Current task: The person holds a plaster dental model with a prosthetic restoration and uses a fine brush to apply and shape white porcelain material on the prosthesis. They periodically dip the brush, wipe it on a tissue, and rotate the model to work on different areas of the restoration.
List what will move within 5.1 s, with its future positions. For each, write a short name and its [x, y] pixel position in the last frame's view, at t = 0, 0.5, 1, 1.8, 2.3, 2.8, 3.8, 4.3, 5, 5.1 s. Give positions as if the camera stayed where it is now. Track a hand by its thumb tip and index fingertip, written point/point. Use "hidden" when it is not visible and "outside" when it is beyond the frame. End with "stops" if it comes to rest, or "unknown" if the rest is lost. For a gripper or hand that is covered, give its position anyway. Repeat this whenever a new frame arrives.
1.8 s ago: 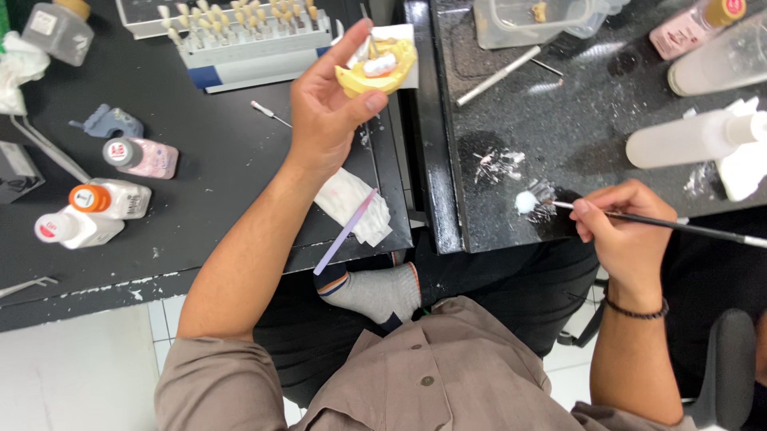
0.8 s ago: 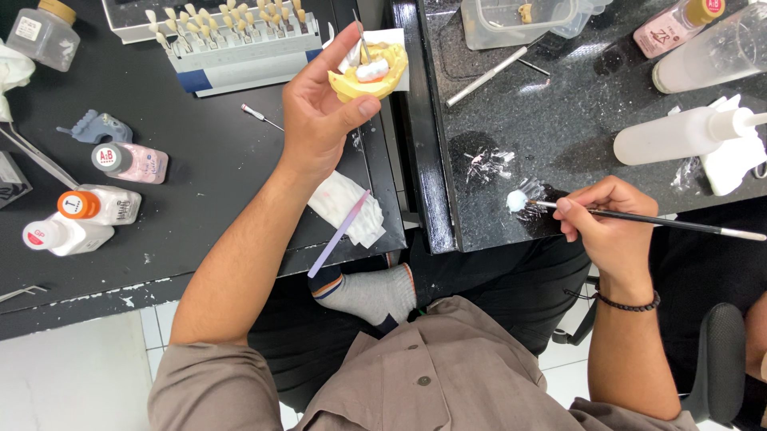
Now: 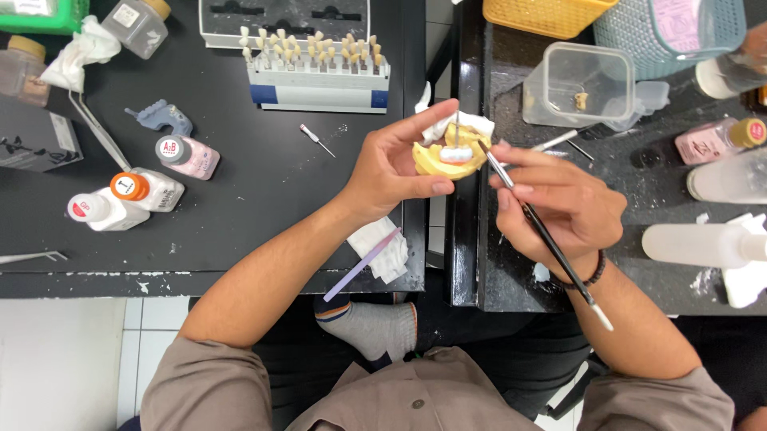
yellow plaster dental model: [451, 153] [452, 155] [452, 156] [452, 155] [453, 155] [451, 153] [441, 139] [441, 138] [445, 140] [448, 141]
fine black-handled brush: [544, 235] [540, 239] [538, 239] [545, 243] [548, 243] [541, 243] [686, 291] [681, 301] [682, 282] [674, 267]
folded white tissue: [461, 123] [460, 124] [459, 124] [455, 119] [456, 119] [452, 115] [439, 103] [439, 102] [438, 104] [442, 107]
left hand: [449, 189]/[453, 104] [451, 192]/[453, 106] [449, 193]/[453, 106] [450, 192]/[450, 102] [451, 194]/[450, 102] [449, 191]/[446, 101] [447, 171]/[425, 91] [446, 171]/[428, 85] [449, 174]/[432, 88] [449, 178]/[437, 88]
right hand: [497, 180]/[518, 177] [495, 192]/[514, 190] [491, 190]/[510, 190] [497, 192]/[513, 191] [504, 193]/[522, 192] [493, 190]/[514, 190] [632, 265]/[623, 272] [604, 270]/[602, 276] [611, 261]/[604, 268] [610, 242]/[618, 247]

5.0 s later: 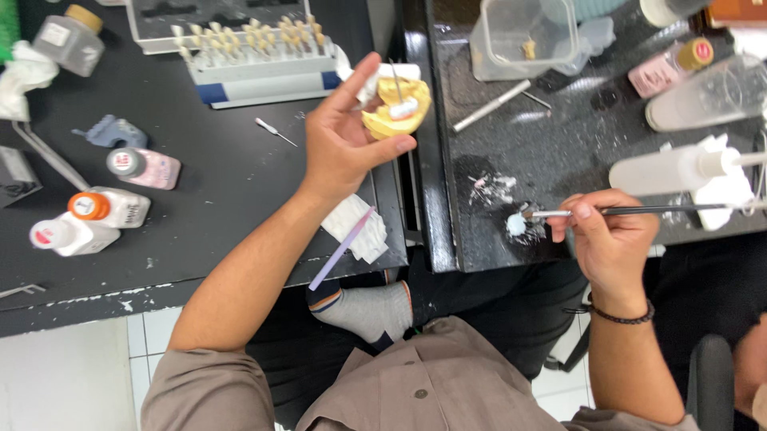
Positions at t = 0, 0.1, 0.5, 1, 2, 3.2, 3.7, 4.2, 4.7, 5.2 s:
yellow plaster dental model: [398, 109] [400, 108] [405, 115] [406, 120] stops
fine black-handled brush: [647, 210] [634, 194] [514, 172] [499, 189] [495, 192] [506, 195] [503, 194] [503, 193] [497, 200] [497, 201]
folded white tissue: [383, 73] [388, 75] [406, 83] [406, 85] [403, 83] [403, 82] [398, 79] stops
left hand: [408, 142]/[376, 58] [408, 145]/[380, 57] [409, 151]/[396, 67] [411, 159]/[395, 70] [412, 160]/[391, 67] [411, 166]/[389, 68] [416, 165]/[388, 65] [422, 169]/[390, 68] [421, 165]/[390, 65] [420, 162]/[388, 66]
right hand: [580, 202]/[574, 210] [572, 182]/[581, 186] [455, 125]/[470, 117] [445, 139]/[460, 136] [441, 145]/[457, 138] [449, 152]/[459, 140] [451, 148]/[463, 138] [450, 149]/[468, 141] [443, 152]/[464, 146] [443, 153]/[463, 148]

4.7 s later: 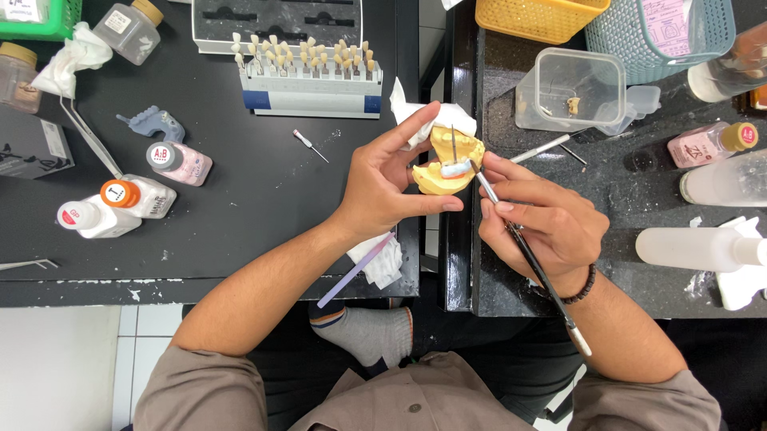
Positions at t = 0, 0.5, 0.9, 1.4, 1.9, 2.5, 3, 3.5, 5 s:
fine black-handled brush: [530, 257] [529, 258] [534, 258] [700, 278] [679, 304] [668, 305] [655, 284] [547, 243] [548, 250]
folded white tissue: [440, 117] [440, 117] [440, 116] [398, 91] [393, 100] [396, 100] [404, 107] [431, 123] [425, 116]
left hand: [453, 205]/[438, 103] [453, 202]/[436, 104] [453, 202]/[434, 102] [461, 192]/[419, 96] [464, 195]/[425, 114] [463, 197]/[428, 117] [459, 189]/[421, 93] [455, 197]/[430, 104] [459, 204]/[431, 102]
right hand: [480, 198]/[504, 198] [479, 199]/[502, 200] [481, 198]/[504, 196] [631, 220]/[652, 219] [602, 276]/[597, 283] [589, 278]/[586, 282] [574, 224]/[600, 223] [497, 191]/[517, 191] [497, 194]/[514, 195]

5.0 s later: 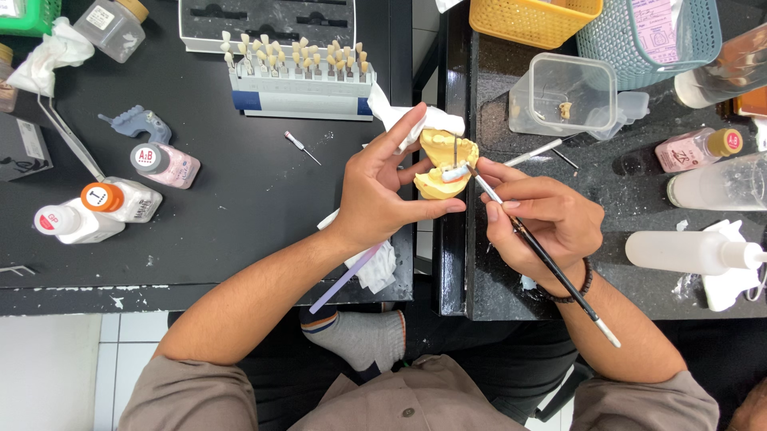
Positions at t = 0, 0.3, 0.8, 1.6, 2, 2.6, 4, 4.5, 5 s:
fine black-handled brush: [543, 255] [541, 256] [538, 257] [537, 259] [541, 261] [534, 262] [545, 264] [546, 261] [546, 273]
folded white tissue: [419, 120] [417, 120] [416, 119] [421, 123] [428, 128] [434, 134] [441, 137] [400, 107] [424, 122]
left hand: [454, 208]/[425, 106] [454, 208]/[424, 106] [452, 207]/[423, 105] [452, 209]/[425, 109] [450, 211]/[428, 110] [448, 211]/[431, 115] [447, 213]/[433, 116] [456, 204]/[407, 99] [455, 214]/[422, 104]
right hand: [492, 199]/[509, 200] [491, 200]/[509, 201] [487, 203]/[506, 203] [485, 206]/[505, 206] [493, 208]/[513, 207] [480, 210]/[504, 209] [493, 208]/[512, 210] [492, 206]/[515, 208] [486, 215]/[515, 221]

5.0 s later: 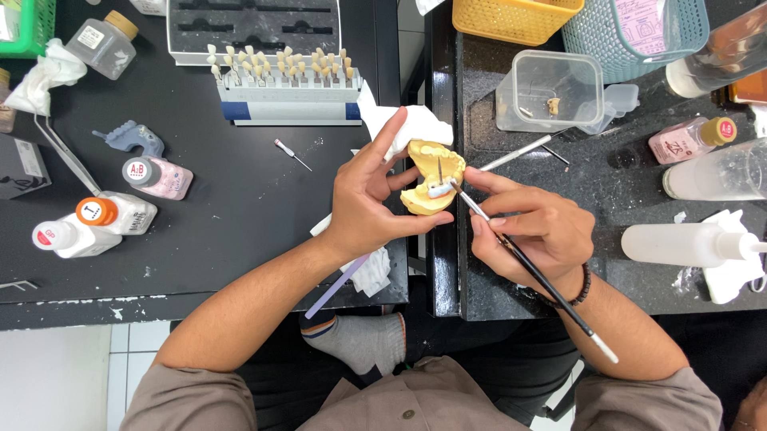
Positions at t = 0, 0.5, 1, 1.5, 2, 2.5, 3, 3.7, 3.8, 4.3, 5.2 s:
fine black-handled brush: [533, 271] [531, 274] [531, 275] [527, 275] [530, 275] [535, 277] [532, 275] [535, 278] [535, 278] [531, 277] [610, 236]
folded white tissue: [407, 125] [410, 126] [410, 127] [413, 132] [409, 128] [425, 145] [423, 143] [423, 142] [424, 144] [423, 140] [382, 124]
left hand: [444, 215]/[405, 107] [443, 214]/[404, 108] [443, 215]/[404, 108] [443, 216]/[408, 111] [444, 212]/[404, 108] [438, 217]/[411, 116] [440, 218]/[410, 111] [438, 218]/[410, 110] [440, 218]/[411, 109] [439, 219]/[410, 110] [444, 202]/[422, 150]
right hand: [473, 215]/[500, 220] [468, 217]/[497, 222] [469, 219]/[498, 222] [467, 218]/[496, 223] [470, 217]/[498, 221] [474, 221]/[502, 223] [469, 218]/[498, 220] [475, 217]/[499, 220] [477, 219]/[500, 222] [472, 220]/[495, 223] [549, 163]/[504, 151]

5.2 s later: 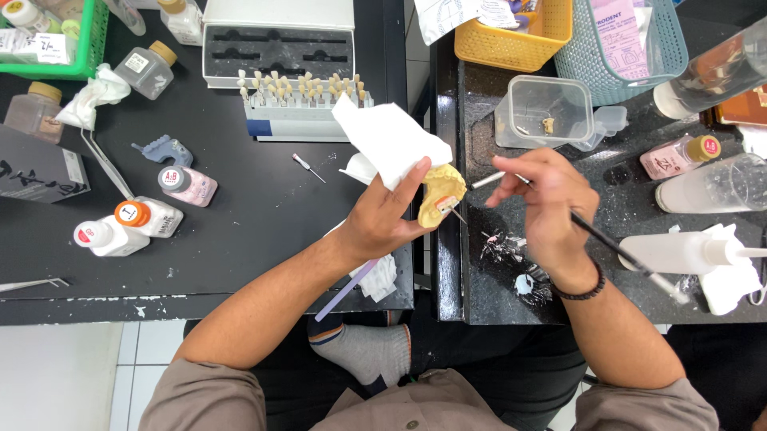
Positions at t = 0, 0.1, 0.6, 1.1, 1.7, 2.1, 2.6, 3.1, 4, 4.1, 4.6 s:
yellow plaster dental model: [441, 194] [438, 187] [434, 182] [435, 183] [435, 184] [435, 183] [436, 183] [436, 184] [424, 167] [424, 167] [421, 161]
fine black-handled brush: [599, 237] [574, 226] [555, 254] [551, 259] [551, 262] [549, 263] [549, 263] [548, 264] hidden hidden hidden
folded white tissue: [391, 138] [387, 133] [399, 129] [399, 130] [400, 131] [399, 130] [399, 130] [399, 130] [385, 120] [386, 120] [380, 116]
left hand: [447, 210]/[426, 160] [437, 206]/[421, 152] [436, 205]/[415, 134] [438, 207]/[419, 137] [437, 209]/[420, 138] [438, 211]/[421, 139] [437, 212]/[421, 139] [437, 212]/[422, 142] [428, 189]/[398, 113] [428, 187]/[397, 112] [425, 181]/[392, 105]
right hand: [541, 171]/[501, 162] [514, 179]/[504, 170] [475, 210]/[490, 215] [469, 210]/[484, 216] [469, 210]/[485, 217] [468, 211]/[482, 217] [468, 212]/[481, 219] [466, 212]/[481, 220] [746, 239]/[752, 236] unknown

